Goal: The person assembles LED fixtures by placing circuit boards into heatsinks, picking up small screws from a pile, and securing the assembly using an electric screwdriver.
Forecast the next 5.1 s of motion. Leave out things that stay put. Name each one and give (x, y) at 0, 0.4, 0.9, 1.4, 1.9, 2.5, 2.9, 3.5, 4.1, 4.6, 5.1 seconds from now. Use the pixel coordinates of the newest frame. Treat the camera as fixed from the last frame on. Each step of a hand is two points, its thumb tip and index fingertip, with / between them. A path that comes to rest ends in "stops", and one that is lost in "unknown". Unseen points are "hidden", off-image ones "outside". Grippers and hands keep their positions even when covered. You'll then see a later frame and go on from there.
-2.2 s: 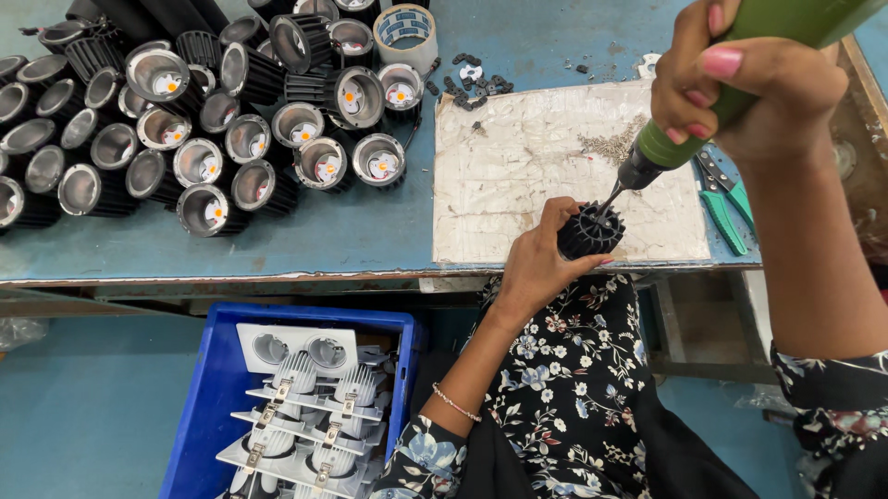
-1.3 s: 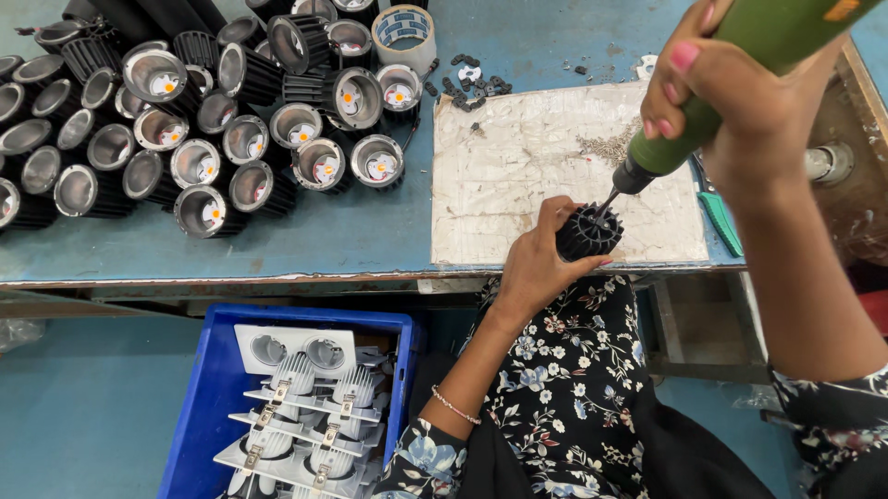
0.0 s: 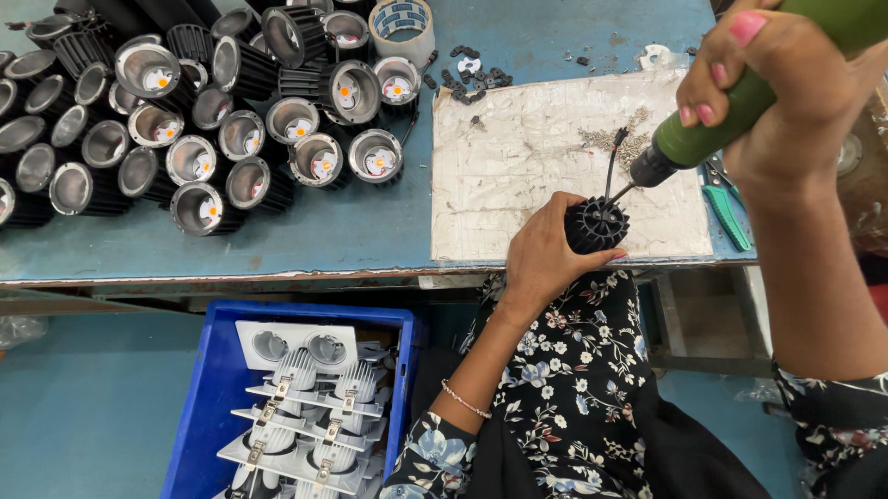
green electric screwdriver: (742, 91) (742, 93) (730, 86) (717, 93) (819, 44) (799, 86) (751, 90) (742, 103) (740, 94) (739, 99) (743, 88)
left hand: (626, 252)/(579, 206) (627, 252)/(579, 207) (619, 257)/(593, 192) (620, 256)/(596, 194) (631, 227)/(599, 213) (628, 258)/(599, 196) stops
right hand: (755, 35)/(746, 68) (755, 39)/(752, 71) (731, 80)/(742, 53) (706, 70)/(718, 61) outside/(829, 22) outside/(796, 65) (847, 59)/(750, 60) (758, 45)/(726, 74) (756, 34)/(728, 64) (785, 46)/(728, 65) (850, 48)/(750, 55)

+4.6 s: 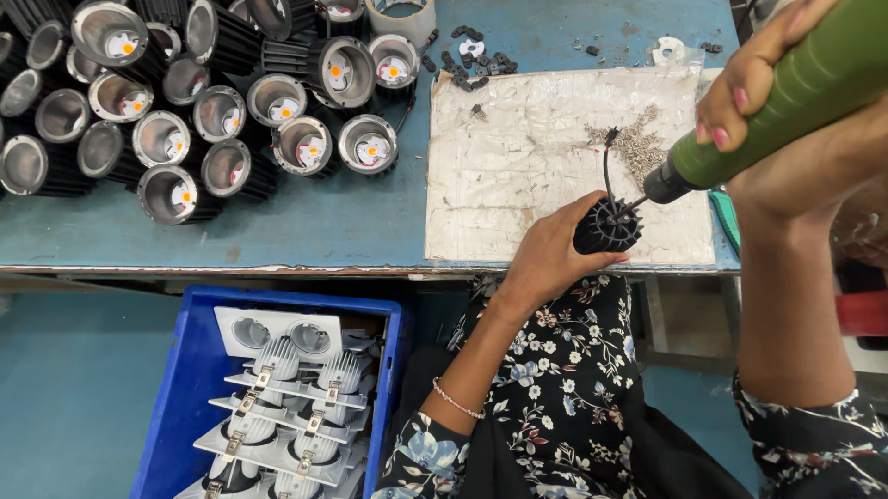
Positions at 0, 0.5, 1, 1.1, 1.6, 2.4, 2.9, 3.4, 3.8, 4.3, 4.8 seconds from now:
green electric screwdriver: (777, 108) (783, 95) (778, 85) (778, 85) (778, 86) (776, 95) (768, 106) (816, 74) (815, 83) (805, 82) (790, 92)
right hand: (840, 51)/(767, 68) outside/(793, 59) outside/(770, 59) outside/(772, 56) outside/(781, 51) outside/(771, 49) outside/(768, 59) outside/(834, 26) outside/(832, 37) outside/(811, 51) outside/(781, 68)

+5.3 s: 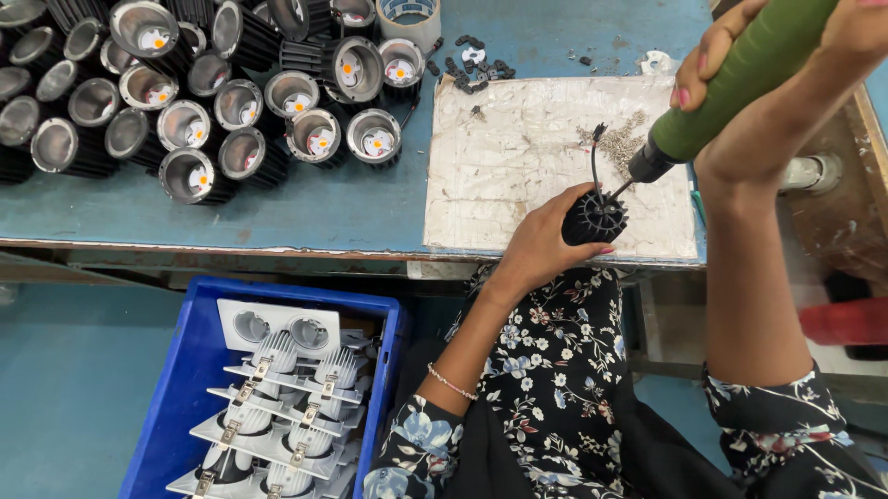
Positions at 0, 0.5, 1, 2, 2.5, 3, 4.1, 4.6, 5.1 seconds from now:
green electric screwdriver: (733, 80) (722, 87) (733, 88) (830, 213) (794, 260) (798, 277) (872, 300) outside outside
left hand: (612, 250)/(592, 182) (604, 248)/(588, 190) (595, 223)/(594, 209) (618, 256)/(583, 189) (601, 255)/(589, 190) (612, 253)/(592, 191) (596, 135)/(594, 131) (604, 147)/(598, 139) (559, 158)/(545, 148)
right hand: (847, 72)/(735, 60) (843, 36)/(734, 57) (874, 40)/(778, 24) (876, 153)/(816, 173) (831, 223)/(795, 237) (852, 237)/(819, 250) outside outside outside

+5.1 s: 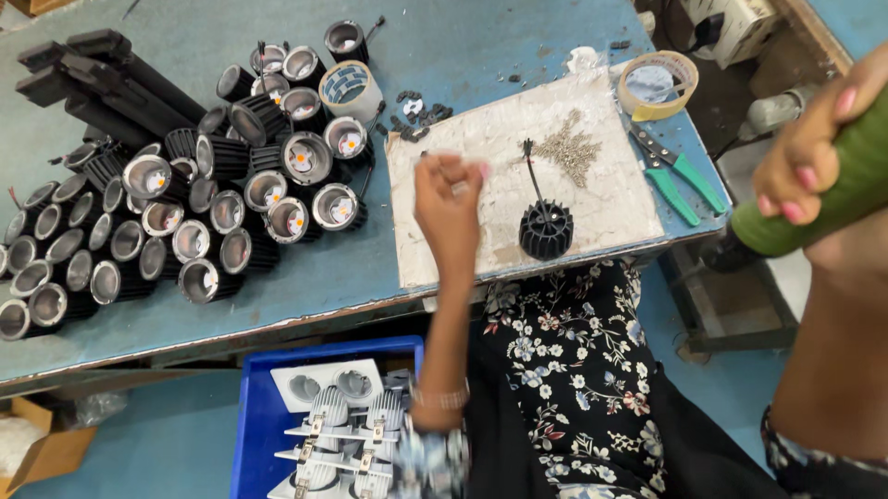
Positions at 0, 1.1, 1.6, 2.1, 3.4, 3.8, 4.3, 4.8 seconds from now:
green electric screwdriver: (826, 187) (687, 147) (649, 79) (607, 76) (569, 80) (559, 75) (582, 81) (589, 82)
small silver screw: hidden (551, 280) (533, 214) (523, 207) hidden hidden hidden hidden
left hand: (480, 173)/(465, 169) (553, 285)/(515, 267) (563, 250)/(480, 187) (568, 250)/(503, 181) (565, 251)/(535, 198) stops
right hand: (880, 107)/(840, 126) (811, 133)/(666, 134) (795, 51)/(651, 74) (700, 42)/(604, 60) (529, 52)/(554, 78) (517, 56)/(537, 73) (546, 44)/(571, 60) (569, 25)/(582, 62)

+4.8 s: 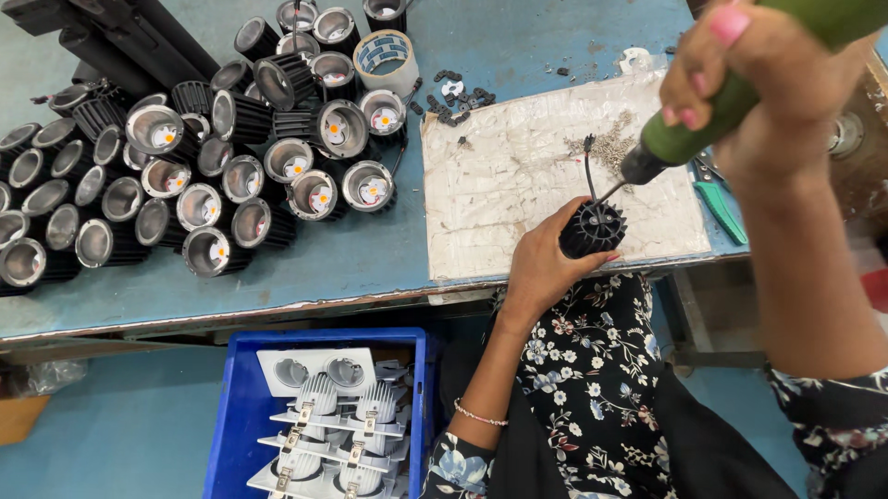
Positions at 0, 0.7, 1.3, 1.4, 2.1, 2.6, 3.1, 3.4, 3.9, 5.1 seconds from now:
green electric screwdriver: (728, 90) (736, 100) (710, 87) (710, 83) (771, 124) (852, 81) (876, 99) (855, 114) (725, 113) (661, 98)
left hand: (618, 259)/(587, 200) (620, 257)/(587, 198) (618, 256)/(587, 197) (618, 256)/(586, 198) (618, 259)/(586, 202) (600, 232)/(583, 209) (613, 253)/(577, 206) stops
right hand: (725, 25)/(723, 68) (736, 34)/(735, 50) (711, 35)/(719, 56) (703, 35)/(719, 57) outside/(746, 6) outside/(836, 34) outside/(819, 62) outside/(793, 76) (851, 59)/(732, 78) (663, 53)/(681, 85)

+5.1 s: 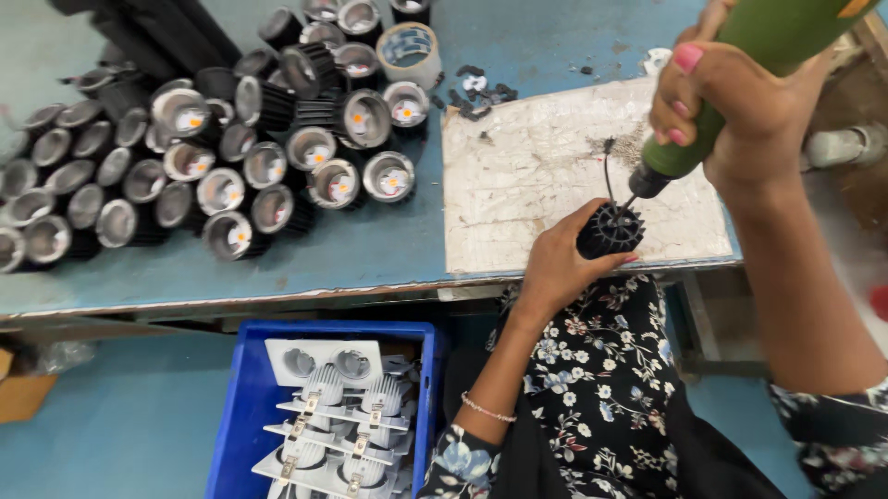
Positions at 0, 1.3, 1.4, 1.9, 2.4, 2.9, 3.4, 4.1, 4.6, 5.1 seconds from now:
green electric screwdriver: (721, 90) hidden hidden hidden outside stops
black finned LED heatsink: (610, 231) (246, 160) (252, 159) stops
left hand: (637, 261)/(606, 203) (281, 182)/(243, 135) (279, 184)/(251, 137) (296, 169)/(240, 106) (338, 171)/(316, 158) (533, 163)/(533, 159) (540, 161)/(539, 162) (538, 162)/(536, 163) (488, 162)/(484, 146) (501, 93)/(453, 66)
right hand: (703, 52)/(720, 85) (624, 209)/(654, 184) (622, 211)/(653, 182) (619, 220)/(640, 198) (603, 209)/(620, 188) outside unknown

